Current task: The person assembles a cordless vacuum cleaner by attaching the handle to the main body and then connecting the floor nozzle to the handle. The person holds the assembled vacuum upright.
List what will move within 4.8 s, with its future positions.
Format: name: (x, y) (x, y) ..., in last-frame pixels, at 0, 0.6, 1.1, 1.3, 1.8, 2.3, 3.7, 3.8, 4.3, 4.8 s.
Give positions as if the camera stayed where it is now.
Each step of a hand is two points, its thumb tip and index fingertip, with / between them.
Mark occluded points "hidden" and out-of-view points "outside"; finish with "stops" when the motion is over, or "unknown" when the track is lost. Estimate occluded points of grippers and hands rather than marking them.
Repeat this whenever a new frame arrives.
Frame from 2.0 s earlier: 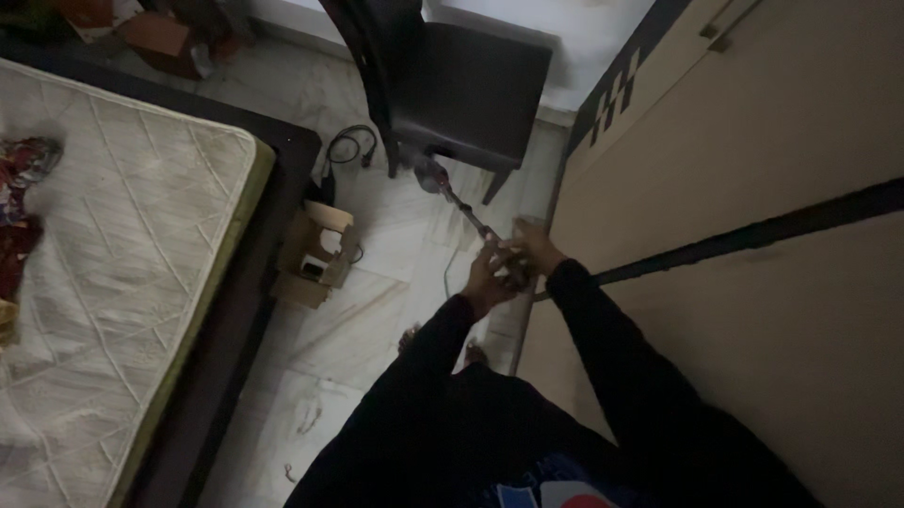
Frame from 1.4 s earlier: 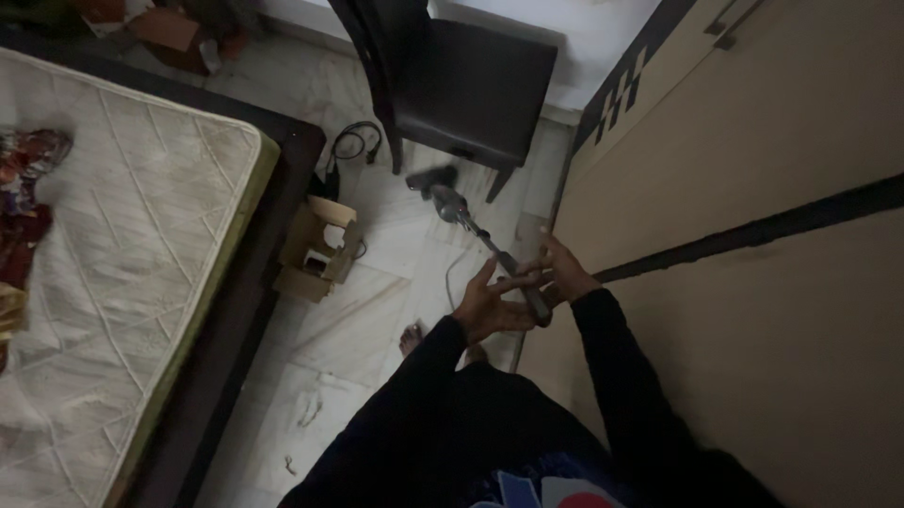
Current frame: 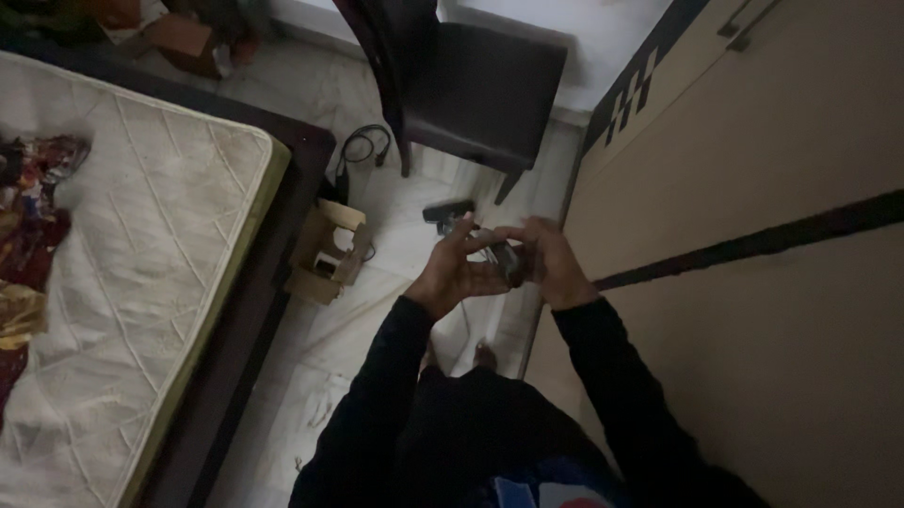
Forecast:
gray stick vacuum cleaner: (477, 238) (484, 237) (483, 232) (499, 230) (506, 218) (491, 208) (460, 208) (466, 209) (492, 210) (503, 193)
left hand: (465, 215)/(499, 235) (480, 218)/(512, 240) (512, 204)/(552, 220) (549, 210)/(577, 219) (552, 199)/(591, 195) (547, 196)/(562, 180) (521, 227)/(518, 207) (543, 252)/(547, 232) (601, 203)/(593, 188) (609, 158)/(615, 159)
right hand: (536, 222)/(512, 230) (528, 218)/(518, 234) (587, 182)/(552, 196) (592, 198)/(580, 212) (586, 219)/(575, 206) (559, 182)/(542, 192) (511, 206)/(513, 217) (517, 213)/(521, 219) (598, 214)/(581, 203) (618, 165)/(604, 164)

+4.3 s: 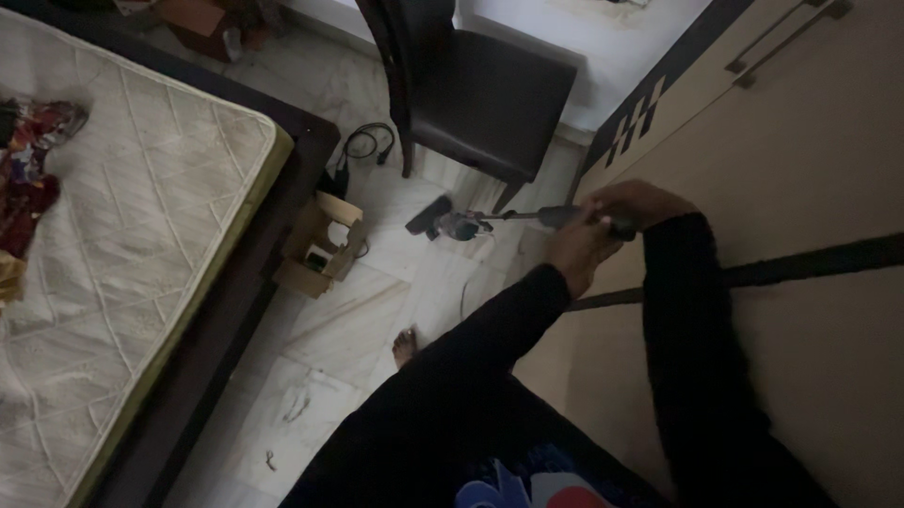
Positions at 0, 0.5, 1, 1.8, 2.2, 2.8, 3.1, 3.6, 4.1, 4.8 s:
gray stick vacuum cleaner: (497, 216) (509, 201) (512, 190) (497, 173) (496, 164) (528, 143) (538, 134) (533, 140) (513, 148) (504, 158)
left hand: (607, 218)/(598, 203) (618, 174)/(623, 176) (600, 151)/(624, 150) (595, 140)/(614, 143) (591, 126)/(613, 123) (645, 86)/(659, 81) (644, 71)/(664, 79) (638, 98)/(640, 108) (591, 134)/(591, 147) (549, 141)/(570, 160)
right hand: (601, 228)/(586, 216) (625, 183)/(610, 180) (618, 159)/(610, 162) (612, 159)/(603, 162) (614, 139)/(613, 147) (651, 116)/(643, 116) (652, 91)/(641, 96) (642, 113)/(635, 121) (591, 133)/(587, 157) (581, 130)/(573, 157)

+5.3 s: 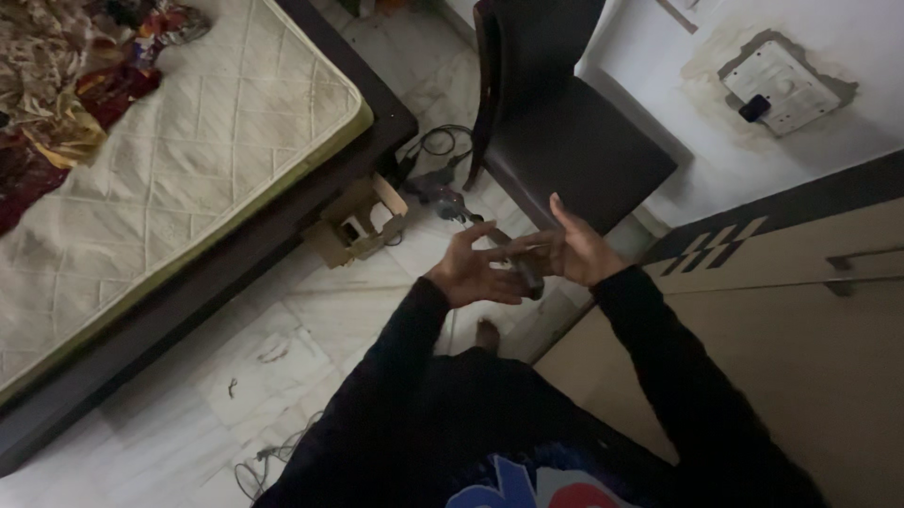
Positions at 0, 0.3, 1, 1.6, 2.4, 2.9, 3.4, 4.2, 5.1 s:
gray stick vacuum cleaner: (477, 223) (465, 223) (453, 231) (447, 224) (440, 232) (439, 230) (428, 210) (408, 201) (370, 184)
left hand: (488, 220)/(514, 251) (459, 220)/(499, 250) (427, 223)/(477, 256) (433, 258)/(450, 262) (433, 284)/(449, 293) (436, 292)/(448, 297) (414, 268)/(424, 272) (395, 264)/(405, 272) (325, 243)/(331, 246)
right hand: (559, 196)/(516, 245) (542, 200)/(494, 245) (516, 216)/(474, 249) (497, 231)/(469, 248) (454, 256)/(447, 266) (451, 264)/(448, 270) (438, 243)/(434, 248) (417, 237)/(409, 246) (363, 215)/(349, 221)

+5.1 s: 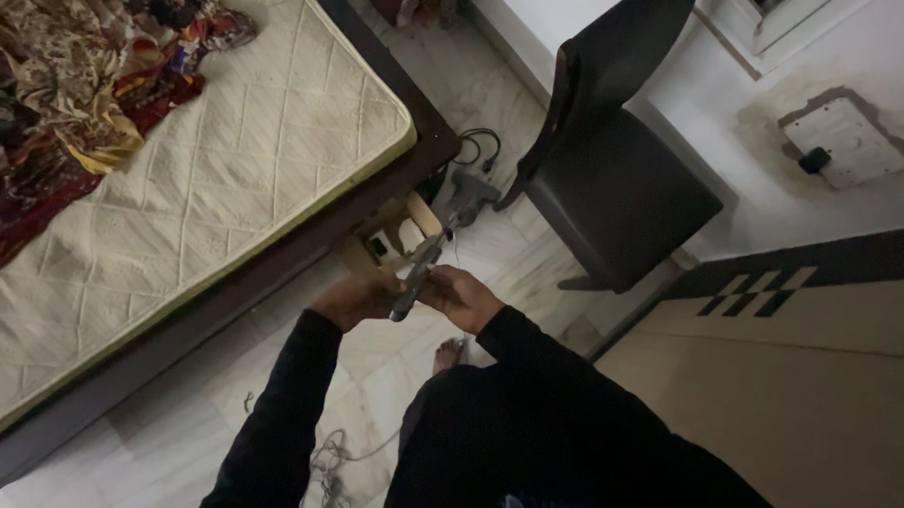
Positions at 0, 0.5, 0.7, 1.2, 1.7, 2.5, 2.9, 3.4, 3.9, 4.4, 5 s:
gray stick vacuum cleaner: (445, 234) (467, 202) (481, 188) (496, 160) (490, 147) (429, 137) (411, 126) (411, 119) (408, 99) (422, 94) (443, 80)
left hand: (397, 292)/(400, 293) (428, 246)/(429, 248) (442, 232)/(445, 239) (462, 202)/(468, 206) (451, 216)/(457, 210) (387, 161)/(392, 169) (365, 149)/(370, 158) (353, 162)/(367, 159) (358, 104)/(380, 145) (370, 142)/(377, 149) (386, 140)/(397, 138)
right hand: (437, 266)/(422, 270) (459, 232)/(445, 236) (473, 219)/(460, 224) (490, 188)/(478, 194) (489, 172)/(474, 181) (426, 162)/(414, 168) (404, 152)/(395, 154) (405, 141)/(397, 143) (399, 130)/(389, 133) (403, 128)/(395, 129) (430, 107)/(417, 112)

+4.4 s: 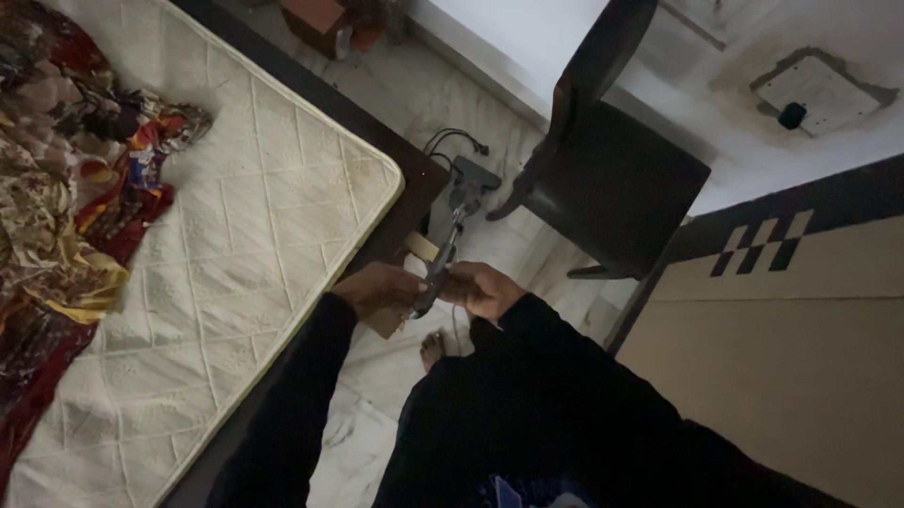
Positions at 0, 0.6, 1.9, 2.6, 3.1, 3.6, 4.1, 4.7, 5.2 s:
gray stick vacuum cleaner: (456, 226) (464, 187) (438, 185) (458, 173) (482, 158) (492, 155) (491, 154) (492, 134) (490, 122)
left hand: (415, 293)/(421, 291) (418, 265)/(429, 256) (368, 230)/(371, 227) (405, 230)/(411, 223) (441, 230)/(453, 214) (456, 223)/(459, 217) (450, 218)/(460, 202) (458, 191)/(456, 188) (464, 160)/(463, 158)
right hand: (450, 273)/(439, 274) (462, 226)/(448, 232) (418, 211)/(409, 213) (440, 199)/(434, 203) (469, 200)/(461, 204) (494, 184)/(485, 187) (483, 206)/(479, 193) (480, 181)/(472, 174) (488, 139)/(487, 141)

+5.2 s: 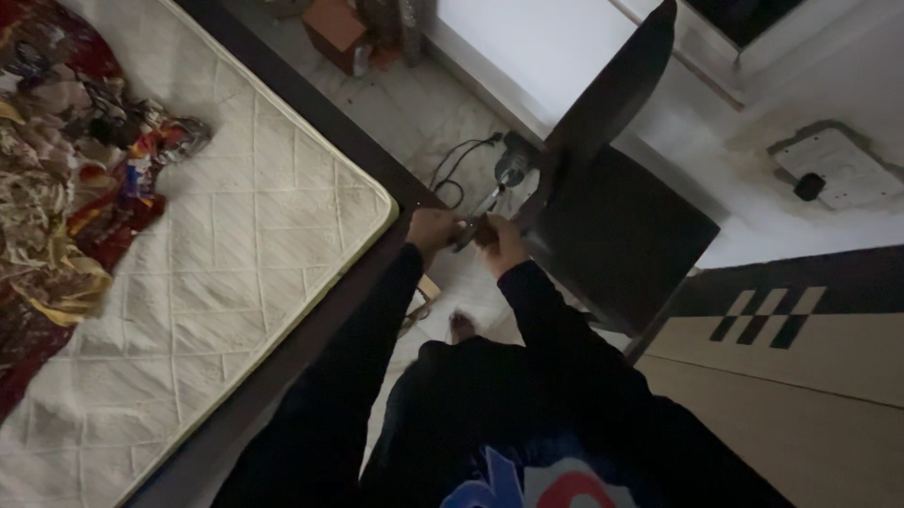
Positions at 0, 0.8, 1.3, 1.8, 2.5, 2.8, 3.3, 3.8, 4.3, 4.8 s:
gray stick vacuum cleaner: (494, 195) (489, 210) (493, 212) (479, 235) (477, 276) (474, 309) (456, 366) (429, 407) (432, 459) (490, 500)
left hand: (463, 230)/(462, 227) (449, 251)/(446, 247) (453, 260)/(455, 256) (436, 269)/(443, 263) (429, 332)/(434, 322) (439, 363)/(444, 361) (412, 421)/(419, 414) (365, 451)/(365, 448) outside outside
right hand: (491, 211)/(489, 214) (489, 226)/(485, 231) (495, 233)/(487, 234) (485, 247)/(480, 253) (477, 298)/(468, 303) (455, 364)/(458, 345) (454, 391)/(444, 393) (422, 437)/(408, 441) (425, 479)/(412, 486) outside

